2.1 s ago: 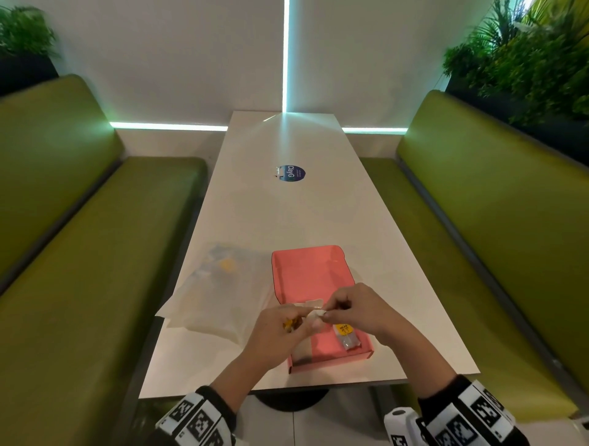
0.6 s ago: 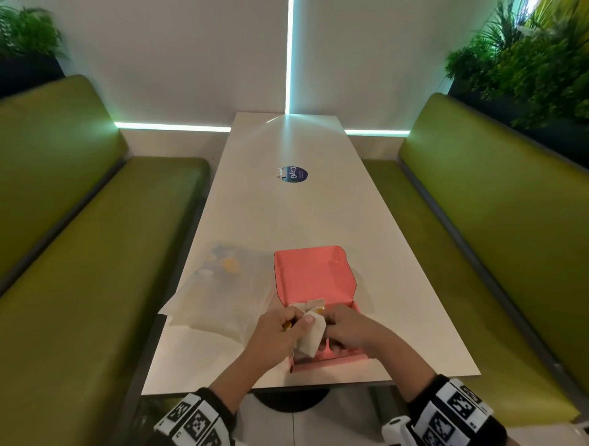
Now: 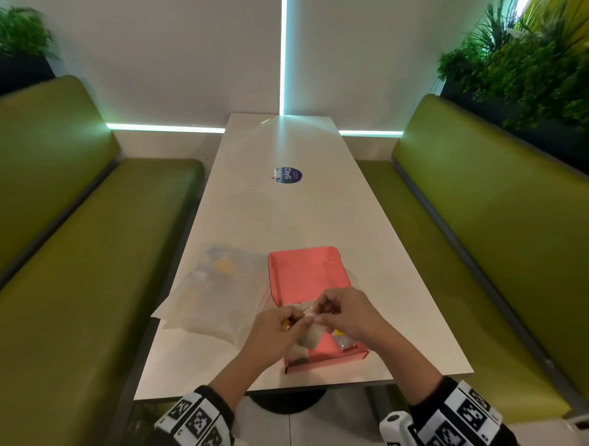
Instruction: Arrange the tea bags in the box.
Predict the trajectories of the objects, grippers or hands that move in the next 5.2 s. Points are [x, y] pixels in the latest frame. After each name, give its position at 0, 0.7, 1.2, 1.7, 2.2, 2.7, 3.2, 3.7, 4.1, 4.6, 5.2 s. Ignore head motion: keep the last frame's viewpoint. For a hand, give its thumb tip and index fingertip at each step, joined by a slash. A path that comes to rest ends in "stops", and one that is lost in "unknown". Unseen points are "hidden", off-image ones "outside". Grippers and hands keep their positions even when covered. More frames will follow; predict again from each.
tea bag with yellow tag: [312, 333] [342, 321] [323, 320] [310, 316] [315, 315] [313, 315] hidden hidden hidden hidden hidden
tea bag with yellow tag: [343, 340] [343, 340] [343, 340] [343, 340] [331, 336] [319, 332] [312, 325] [310, 315] [311, 317] [316, 322] [316, 322]
tea bag with yellow tag: hidden hidden hidden hidden hidden hidden hidden hidden hidden [340, 331] [315, 312]
left hand: [309, 314]/[306, 323] [320, 304]/[309, 304] [311, 344]/[305, 342] [309, 341]/[304, 339] [316, 313]/[311, 313] [298, 329]/[284, 305] [293, 335]/[275, 306] [292, 335]/[276, 307] [291, 332]/[279, 304] [291, 330]/[278, 302] [310, 317]/[299, 334]
right hand: [313, 318]/[315, 314] [348, 309]/[343, 306] [325, 307]/[319, 306] [314, 303]/[307, 301] [332, 322]/[325, 313] [324, 334]/[328, 331] [311, 339]/[317, 327] [306, 321]/[314, 312] [317, 324]/[324, 312] [335, 324]/[344, 323] [319, 321]/[324, 297]

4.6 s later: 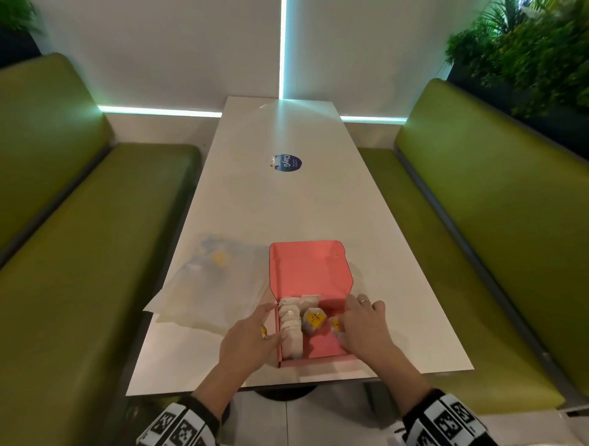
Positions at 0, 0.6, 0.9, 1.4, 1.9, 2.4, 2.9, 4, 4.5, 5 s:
tea bag with yellow tag: [338, 326] [313, 308] [322, 329] [315, 334] [316, 323] [309, 318] [307, 315] [314, 324] stops
tea bag with yellow tag: hidden hidden hidden hidden hidden hidden hidden [288, 308] [298, 317] [298, 298]
left hand: [288, 326]/[275, 297] [308, 313]/[295, 331] [300, 315]/[302, 306] [309, 306]/[314, 302] [315, 297]/[313, 291] [290, 324]/[272, 295] [287, 322]/[278, 294] [307, 324]/[297, 274] [321, 341]/[308, 284] [323, 340]/[319, 304]
right hand: [333, 319]/[342, 318] [317, 318]/[322, 294] [319, 335]/[326, 333] [326, 341]/[323, 343] [316, 324]/[321, 309] [311, 333]/[317, 319] [306, 329]/[309, 315] [303, 306]/[306, 297] [295, 320]/[290, 304] [310, 278]/[315, 280]

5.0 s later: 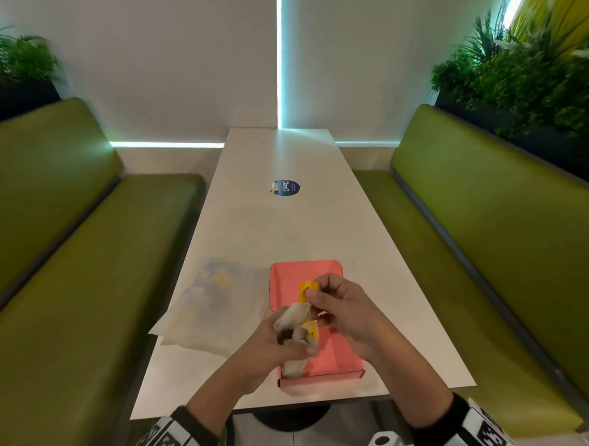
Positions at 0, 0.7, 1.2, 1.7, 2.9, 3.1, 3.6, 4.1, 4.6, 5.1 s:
tea bag with yellow tag: [294, 315] [305, 313] [302, 315] [310, 338] [288, 299] [293, 301] [304, 294] [300, 294] [299, 301] [314, 345]
tea bag with yellow tag: hidden [271, 343] [277, 314] [281, 323] [263, 303] [270, 307] [268, 310] [267, 305] [271, 304] [269, 346]
left hand: [319, 355]/[315, 320] [300, 299]/[316, 311] [304, 315]/[302, 308] [307, 327]/[315, 309] [289, 299]/[280, 303] [301, 301]/[289, 301] [297, 305]/[294, 302] [294, 295]/[287, 296] [295, 294]/[290, 297] [286, 353]/[280, 325]
right hand: [305, 294]/[309, 297] [307, 286]/[306, 279] [309, 301]/[312, 298] [300, 323]/[300, 320] [304, 311]/[308, 331] [299, 312]/[296, 327] [302, 303]/[295, 275] [297, 304]/[307, 307] [301, 315]/[298, 309] [323, 358]/[320, 352]

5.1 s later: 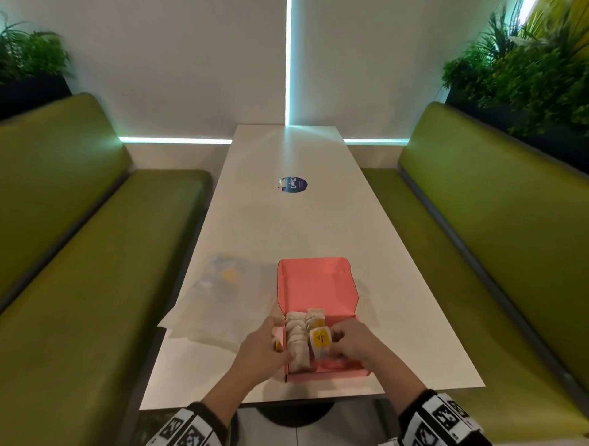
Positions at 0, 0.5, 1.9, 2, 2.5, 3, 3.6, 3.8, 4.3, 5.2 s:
tea bag with yellow tag: [277, 341] [277, 349] [301, 302] [317, 284] [308, 301] [306, 300] [303, 292] [309, 296] [311, 301] [310, 294]
left hand: [294, 349]/[288, 320] [291, 356]/[287, 325] [301, 346]/[299, 272] [294, 344]/[312, 292] [301, 299]/[304, 300] [298, 292]/[301, 292] [297, 291]/[302, 288] [299, 295]/[306, 291] [313, 304]/[312, 301] [308, 301]/[306, 289]
right hand: [330, 355]/[327, 349] [315, 354]/[325, 342] [301, 298]/[304, 293] [318, 278]/[321, 275] [315, 286]/[315, 282] [312, 299]/[313, 301] [317, 299]/[317, 317] [308, 303]/[307, 297] [309, 308]/[303, 295] [312, 313]/[305, 295]

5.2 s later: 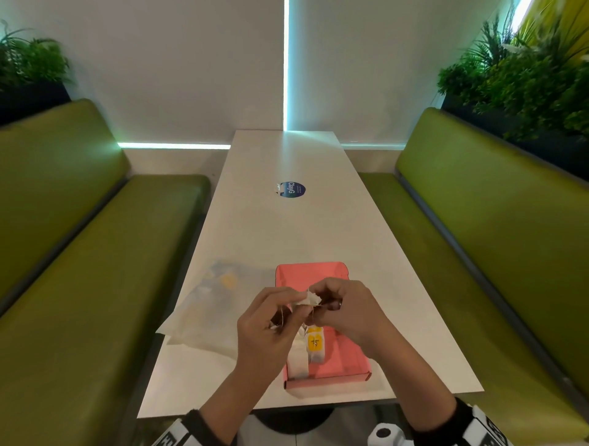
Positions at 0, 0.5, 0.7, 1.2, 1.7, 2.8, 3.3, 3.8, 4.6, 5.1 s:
tea bag with yellow tag: [308, 300] [299, 297] [308, 309] [314, 317] [324, 333] [317, 350] [314, 349] [314, 347] [313, 340] [313, 338]
left hand: [306, 306]/[304, 294] [293, 290]/[295, 296] [305, 302]/[307, 301] [328, 329]/[319, 322] [296, 346]/[286, 317] [295, 365]/[280, 337] [294, 365]/[281, 336] [296, 367]/[285, 344] stops
right hand: [310, 318]/[304, 300] [317, 312]/[315, 292] [312, 300]/[308, 280] [315, 314]/[313, 305] [324, 338]/[330, 335] [312, 360]/[326, 345] [311, 350]/[308, 352] [310, 362]/[305, 350] [309, 344]/[310, 352] [308, 332]/[309, 349]

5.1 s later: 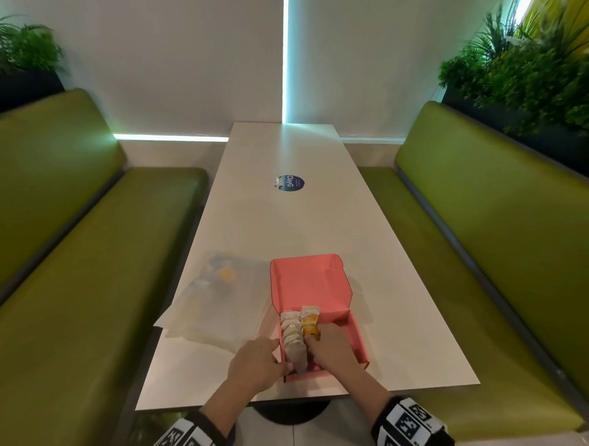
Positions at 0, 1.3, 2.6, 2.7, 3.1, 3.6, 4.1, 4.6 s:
tea bag with yellow tag: hidden [304, 290] [312, 304] [307, 315] [306, 312] [314, 303] [311, 295] [310, 296]
left hand: [293, 360]/[282, 339] [297, 291]/[299, 274] [292, 295]/[302, 285] [307, 302]/[307, 285] [305, 306]/[304, 286] [286, 306]/[299, 305] [308, 316]/[306, 298] [313, 314]/[310, 292]
right hand: [307, 326]/[307, 342] [305, 294]/[306, 293] [312, 300]/[319, 305] [304, 310]/[309, 312] [305, 312]/[309, 299] [314, 297]/[319, 299] [314, 290]/[315, 288] [316, 289]/[315, 289]

